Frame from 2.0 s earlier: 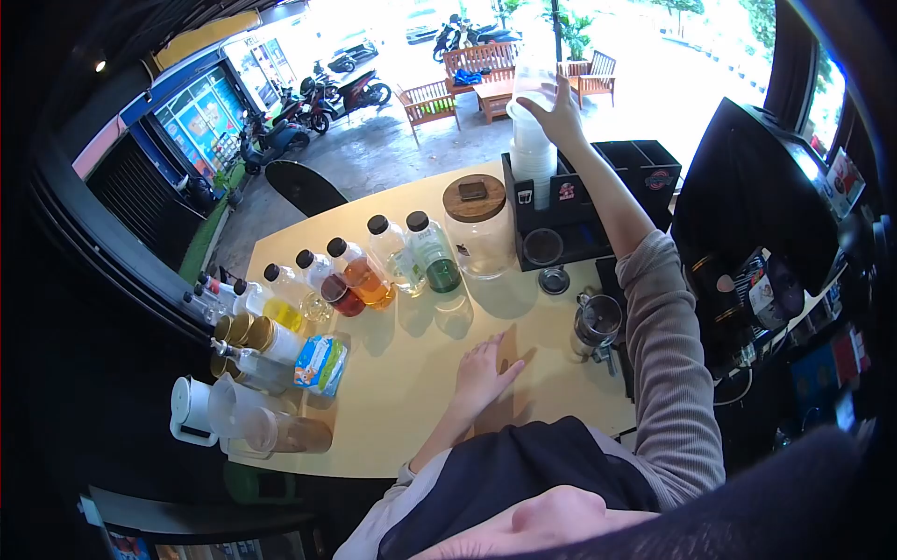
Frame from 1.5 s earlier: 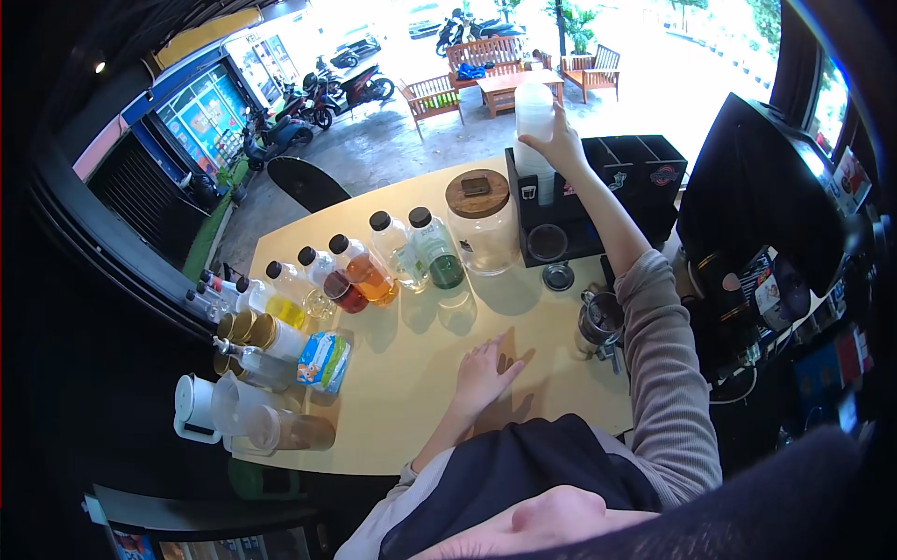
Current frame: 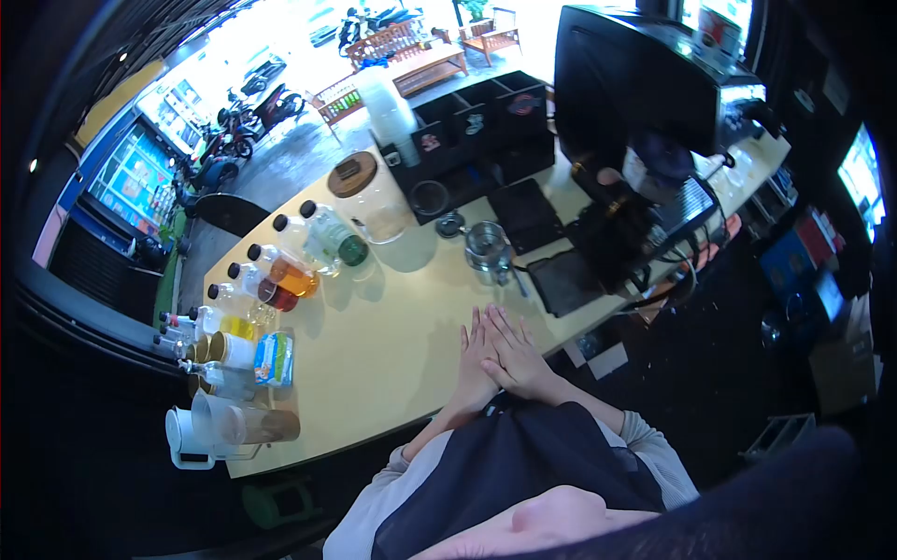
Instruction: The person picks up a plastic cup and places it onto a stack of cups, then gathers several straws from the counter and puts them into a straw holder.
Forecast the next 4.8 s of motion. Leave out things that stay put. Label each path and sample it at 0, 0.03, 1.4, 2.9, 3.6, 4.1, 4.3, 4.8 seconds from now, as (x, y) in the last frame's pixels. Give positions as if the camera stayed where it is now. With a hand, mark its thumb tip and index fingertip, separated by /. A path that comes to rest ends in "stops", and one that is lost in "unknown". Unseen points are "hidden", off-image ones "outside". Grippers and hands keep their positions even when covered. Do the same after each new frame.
left hand: (516, 349)/(499, 306) (524, 350)/(509, 307) (754, 369)/(767, 339) (748, 201)/(735, 175) (743, 190)/(725, 165) stops

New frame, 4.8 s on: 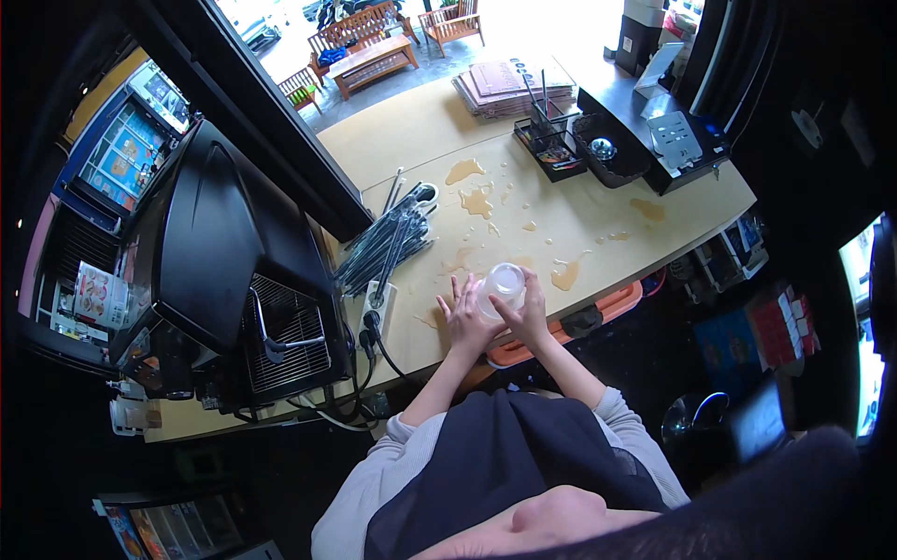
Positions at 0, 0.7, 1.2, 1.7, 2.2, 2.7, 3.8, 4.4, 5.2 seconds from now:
clear plastic cup: (503, 288) (499, 286) (502, 276) (501, 278) (514, 297) (470, 365) outside outside (209, 521)
left hand: (513, 318)/(476, 277) (509, 317)/(476, 280) (507, 319)/(470, 278) (505, 322)/(472, 285) (507, 316)/(468, 278) (477, 365)/(439, 322) (369, 556)/(325, 554) (309, 556)/(282, 559) (232, 515)/(220, 514)
right hand: (491, 295)/(516, 265) (487, 288)/(512, 260) (489, 278)/(517, 246) (481, 291)/(513, 247) (487, 308)/(527, 262) (457, 377)/(480, 333) outside/(328, 558) outside/(268, 558) (223, 529)/(201, 505)

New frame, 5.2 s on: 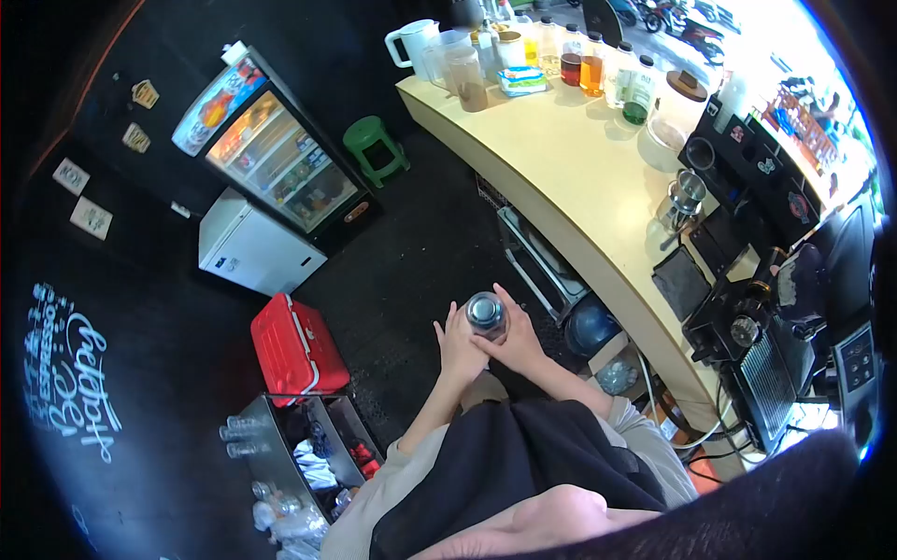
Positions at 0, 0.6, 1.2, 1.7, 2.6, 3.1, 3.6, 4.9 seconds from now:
clear plastic cup: (485, 314) (461, 203) (545, 144) (621, 134) (702, 72) (743, 61) (748, 71) hidden
left hand: (503, 335)/(475, 302) (474, 237)/(459, 204) (547, 171)/(540, 137) (615, 159)/(617, 128) (639, 139)/(638, 121) (638, 158)/(641, 143) (642, 164)/(646, 149) (592, 191)/(610, 166)
right hand: (475, 337)/(500, 281) (446, 220)/(481, 184) (528, 153)/(567, 132) (604, 136)/(645, 130) (688, 71)/(729, 70) (738, 46)/(777, 57) (732, 72)/(769, 73) (570, 164)/(597, 153)

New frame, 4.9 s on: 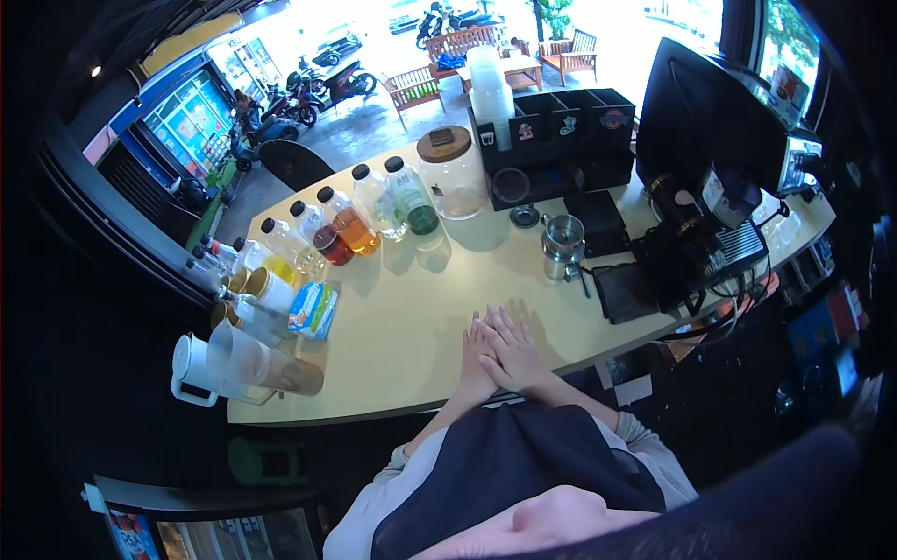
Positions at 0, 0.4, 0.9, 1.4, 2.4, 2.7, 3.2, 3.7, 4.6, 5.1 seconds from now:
left hand: (515, 347)/(496, 308) (532, 406)/(512, 369) unknown
right hand: (480, 357)/(481, 317) (504, 424)/(506, 381) (550, 526)/(548, 499) (647, 522)/(658, 501) (790, 460)/(796, 440) (803, 425)/(806, 410) (818, 324)/(817, 309) (812, 276)/(810, 262) (792, 226)/(792, 206) (802, 240)/(801, 217)

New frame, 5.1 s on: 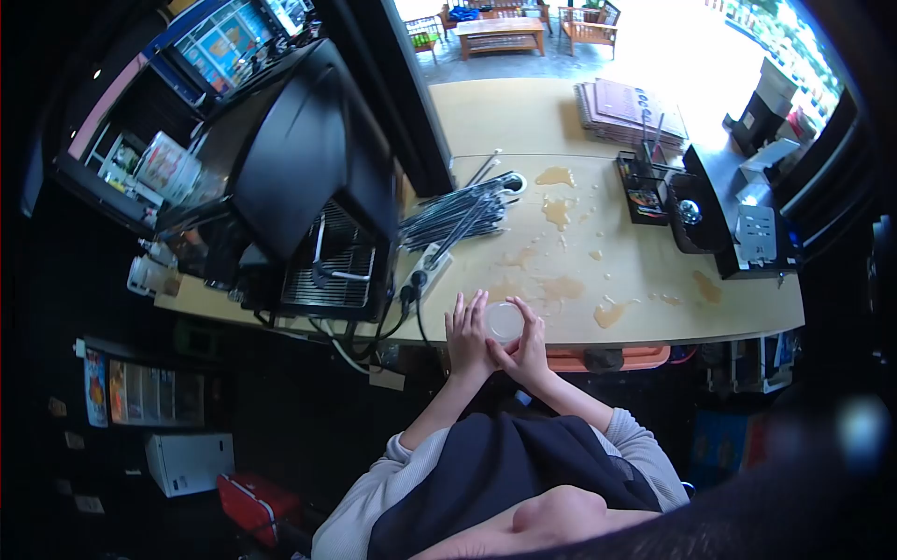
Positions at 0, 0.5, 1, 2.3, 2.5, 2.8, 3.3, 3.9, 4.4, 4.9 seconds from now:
clear plastic cup: (503, 323) (364, 426) (284, 488) (193, 381) (183, 366) (174, 352) (181, 317) (189, 260) (169, 182) (185, 139)
left hand: (514, 332)/(485, 291) (379, 428)/(345, 403) (299, 488)/(275, 476) (202, 382)/(191, 378) (191, 369)/(179, 363) (184, 357)/(174, 349) (186, 326)/(178, 310) (199, 275)/(197, 257) (205, 237)/(208, 220) (218, 254)/(222, 238)
right hand: (492, 338)/(517, 297) (359, 440)/(357, 406) (287, 502)/(267, 474) (193, 391)/(182, 364) (181, 377)/(177, 349) (173, 363)/(168, 337) (177, 326)/(180, 305) (187, 265)/(190, 247) (172, 183)/(172, 165) (192, 139)/(186, 120)

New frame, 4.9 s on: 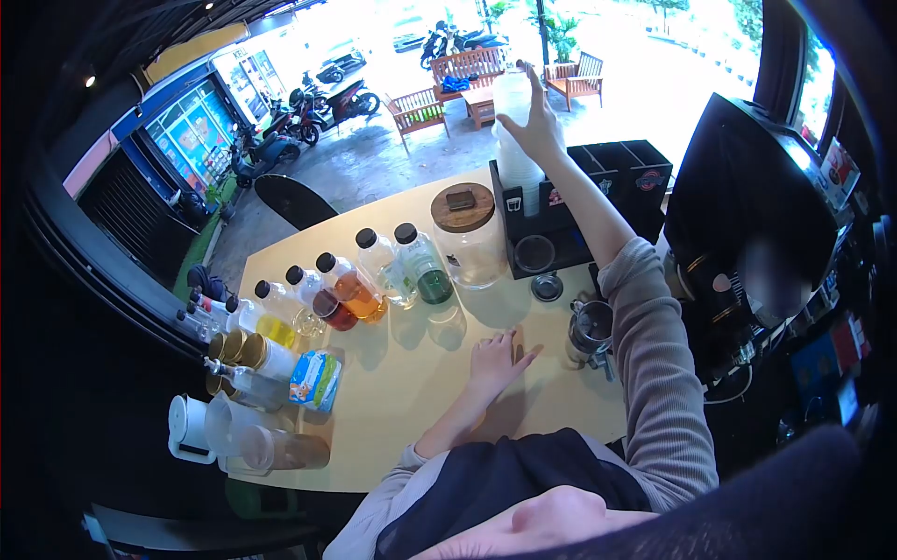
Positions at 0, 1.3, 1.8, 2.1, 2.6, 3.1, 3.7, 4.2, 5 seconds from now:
left hand: (532, 353)/(511, 326) (528, 432)/(507, 394) (556, 513)/(545, 478) (582, 557)/(580, 523) (693, 541)/(712, 510) (775, 503)/(797, 470) (809, 416)/(819, 387) (810, 349)/(811, 322) (794, 293)/(787, 269)
right hand: (499, 112)/(534, 65) (512, 438)/(519, 395) (545, 521)/(554, 485) (573, 558)/(588, 524) (697, 547)/(723, 514) (782, 498)/(799, 471) (813, 411)/(821, 390) (815, 345)/(819, 322) (793, 278)/(790, 258)

